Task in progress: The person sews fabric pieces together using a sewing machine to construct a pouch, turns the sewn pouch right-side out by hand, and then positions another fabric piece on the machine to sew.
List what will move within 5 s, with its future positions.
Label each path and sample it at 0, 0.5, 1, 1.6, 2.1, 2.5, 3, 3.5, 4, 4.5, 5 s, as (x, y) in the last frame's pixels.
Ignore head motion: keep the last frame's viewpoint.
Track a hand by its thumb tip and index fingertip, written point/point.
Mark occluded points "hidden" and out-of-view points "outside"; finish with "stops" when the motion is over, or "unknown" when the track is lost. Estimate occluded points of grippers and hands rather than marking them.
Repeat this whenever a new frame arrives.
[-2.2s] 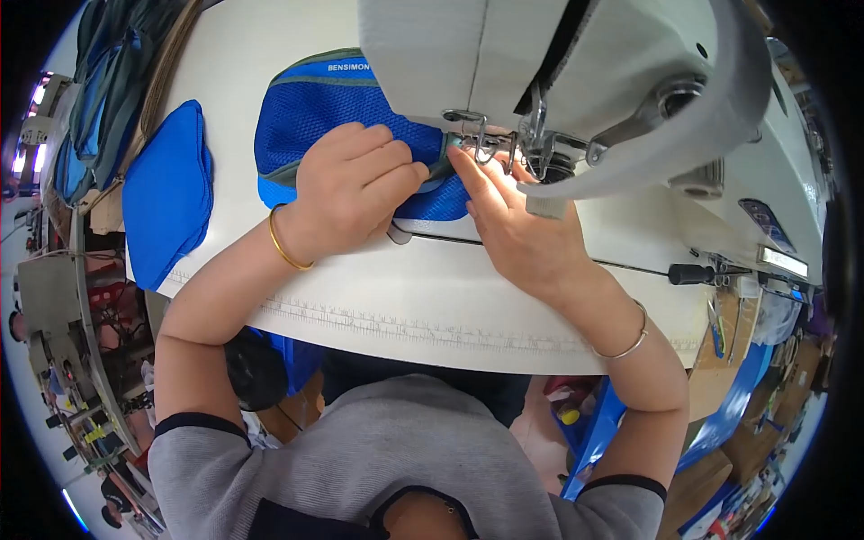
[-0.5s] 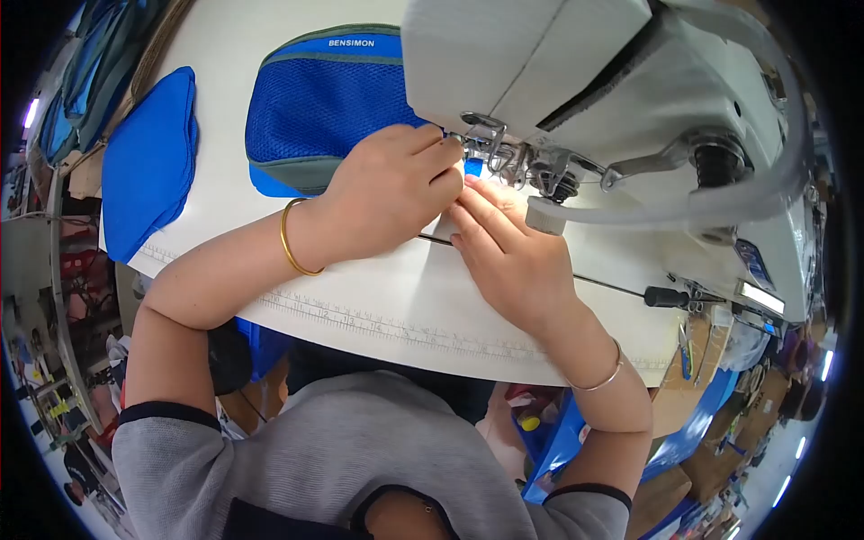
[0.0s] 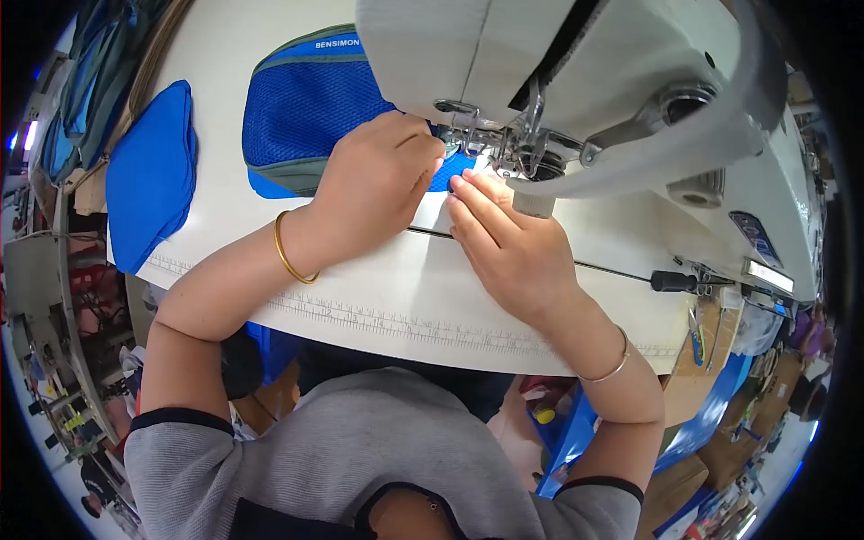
blue mesh pouch with grey-green trim: (337, 115) (332, 119) (332, 117) (330, 119) (332, 92) (348, 148) (341, 173) (344, 191) (342, 201) (334, 194) (332, 185)
left hand: (421, 172)/(427, 164) (430, 196)/(435, 177) (434, 189)/(435, 172) (421, 177)/(422, 166) (420, 151)/(422, 145) (441, 153)/(449, 128) (437, 156)/(434, 148) (442, 166)/(435, 165) (443, 182)/(437, 180) (433, 190)/(434, 187) (427, 194)/(437, 175)
right hand: (466, 230)/(454, 204) (465, 231)/(454, 204) (474, 225)/(464, 189) (473, 226)/(464, 188) (314, 258)/(312, 200) (313, 301)/(318, 239) (321, 302)/(339, 240) (343, 336)/(358, 277) (435, 282)/(440, 255) (480, 220)/(475, 207) (467, 214)/(460, 179)

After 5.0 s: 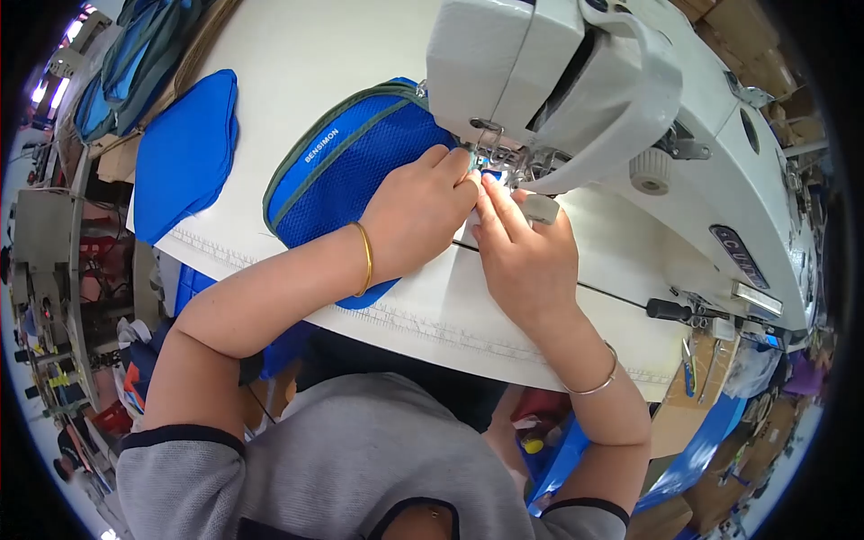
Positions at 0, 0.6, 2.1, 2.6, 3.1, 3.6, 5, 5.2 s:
blue mesh pouch with grey-green trim: (365, 186) (362, 179) (377, 201) (384, 199) (388, 208) (391, 203) (394, 190) (393, 188)
left hand: (448, 206)/(459, 190) (448, 214)/(457, 197) (414, 148)/(404, 139) (437, 214)/(453, 189) (450, 239)/(463, 201) (447, 229)/(457, 195) (433, 245)/(459, 222) (427, 253)/(452, 221)
right hand: (482, 228)/(480, 196) (483, 229)/(478, 201) (447, 218)/(444, 222) (431, 216)/(413, 236) (429, 311)/(444, 286) (435, 303)/(451, 275) (444, 241)/(429, 267) (439, 288)/(434, 287)

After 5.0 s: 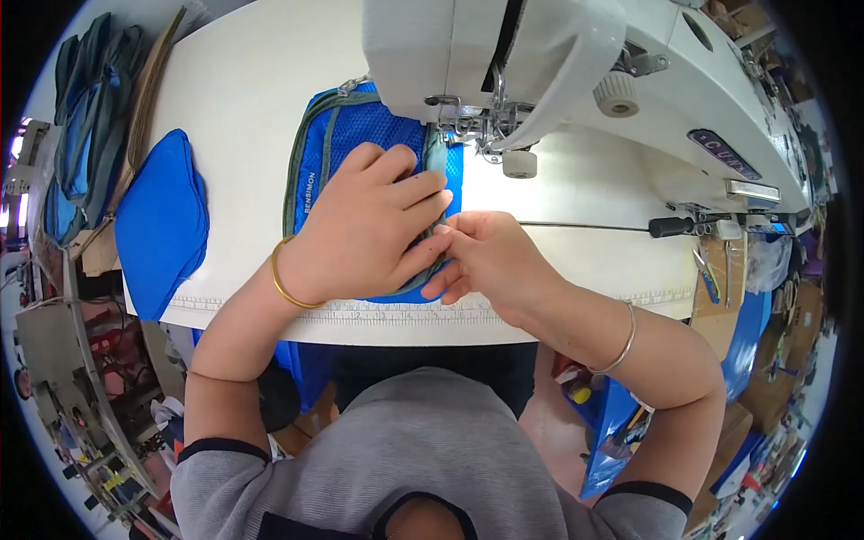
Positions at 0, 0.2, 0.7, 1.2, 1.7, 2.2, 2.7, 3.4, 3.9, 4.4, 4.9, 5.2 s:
blue mesh pouch with grey-green trim: (371, 192) (370, 190) (368, 190) (374, 192) (371, 180) (373, 159) (370, 154) (373, 154) (375, 151) stops
left hand: (425, 232)/(443, 202) (422, 242)/(436, 203) (431, 247)/(439, 206) (439, 247)/(441, 192) (437, 231)/(440, 178) (436, 202)/(441, 155) (412, 240)/(400, 223) (378, 212)/(399, 199) (383, 206)/(394, 169) (407, 190)/(407, 162) (402, 202)/(408, 168) (384, 195)/(391, 167)
right hand: (434, 225)/(428, 254) (444, 272)/(439, 273) (461, 299)/(459, 271) (473, 298)/(474, 270) (479, 285)/(475, 255) (479, 256)/(474, 224) (471, 247)/(469, 215) (481, 232)/(458, 207) (448, 180)/(438, 157) (446, 194)/(437, 162) (449, 225)/(447, 183) (451, 227)/(448, 188)

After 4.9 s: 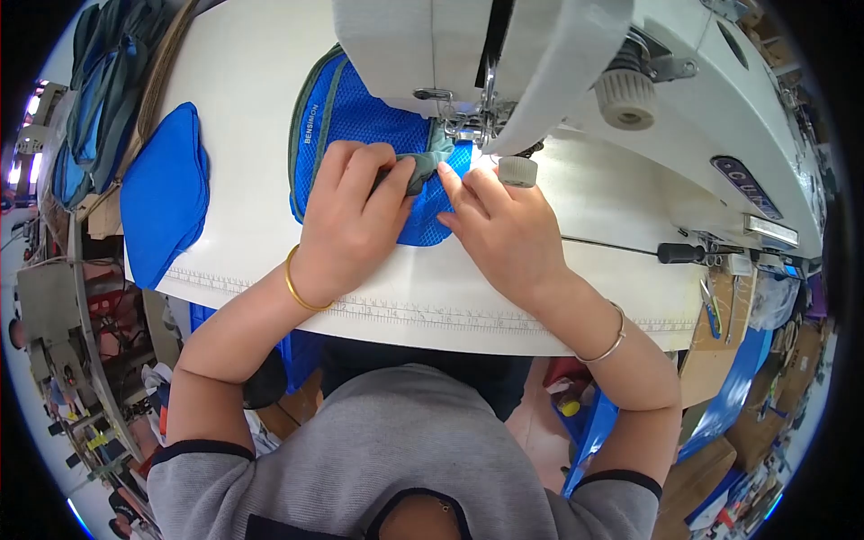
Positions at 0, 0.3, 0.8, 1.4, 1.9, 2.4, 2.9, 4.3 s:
blue mesh pouch with grey-green trim: (378, 140) (379, 137) (375, 141) (372, 146) (366, 138) (367, 116) (369, 109) (367, 108)
left hand: (399, 196)/(407, 162) (381, 188)/(390, 159) (414, 202)/(409, 177) (413, 230)/(429, 203) (411, 241)/(421, 213) (428, 212)/(428, 194) (409, 199)/(416, 174) (420, 187)/(429, 164)
right hand: (447, 225)/(449, 182) (450, 227)/(450, 186) (451, 227)/(451, 192) (443, 253)/(451, 231) (443, 255)/(453, 232) (460, 225)/(459, 205) (462, 219)/(462, 195) (462, 224)/(460, 203)

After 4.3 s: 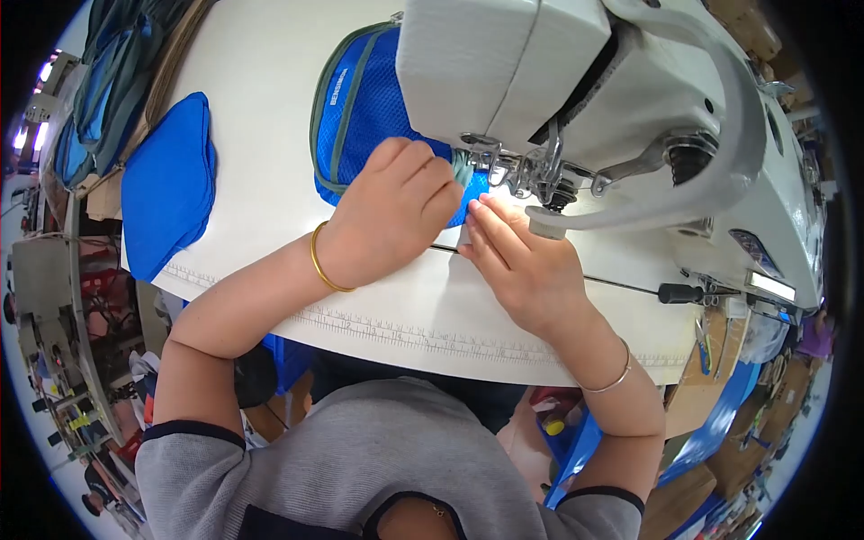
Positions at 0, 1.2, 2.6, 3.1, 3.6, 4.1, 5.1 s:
blue mesh pouch with grey-green trim: (389, 124) (386, 126) (392, 113) (383, 118) (389, 109) (390, 106) (375, 135)
left hand: (437, 213)/(448, 191) (437, 227)/(434, 211) (446, 201)/(453, 186) (446, 206)/(449, 189) (450, 198)/(449, 188) (437, 172)/(442, 152) (445, 161)/(442, 134)
right hand: (474, 252)/(474, 231) (472, 250)/(472, 232) (483, 235)/(487, 213) (482, 240)/(481, 213) (482, 232)/(485, 200) (483, 231)/(486, 191) (514, 175)/(503, 169)

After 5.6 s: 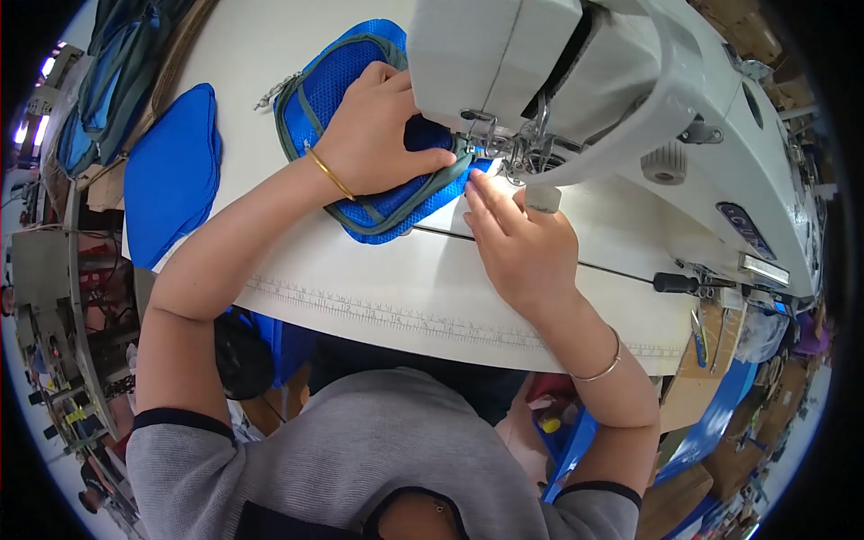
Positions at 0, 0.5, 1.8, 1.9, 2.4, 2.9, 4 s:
blue mesh pouch with grey-green trim: (375, 132) (387, 106) (389, 97) (388, 99) (395, 98) (366, 135) (366, 166)
left hand: (443, 155)/(436, 116) (432, 186)/(449, 167) (445, 179)/(456, 163) (447, 177)/(458, 161) (424, 143)/(435, 110) (449, 144)/(453, 117) (444, 142)/(440, 109)
right hand: (477, 217)/(475, 194) (482, 218)/(477, 187) (481, 218)/(477, 183) (481, 218)/(477, 183) (482, 216)/(483, 176) (480, 213)/(477, 175) (459, 249)/(467, 205)

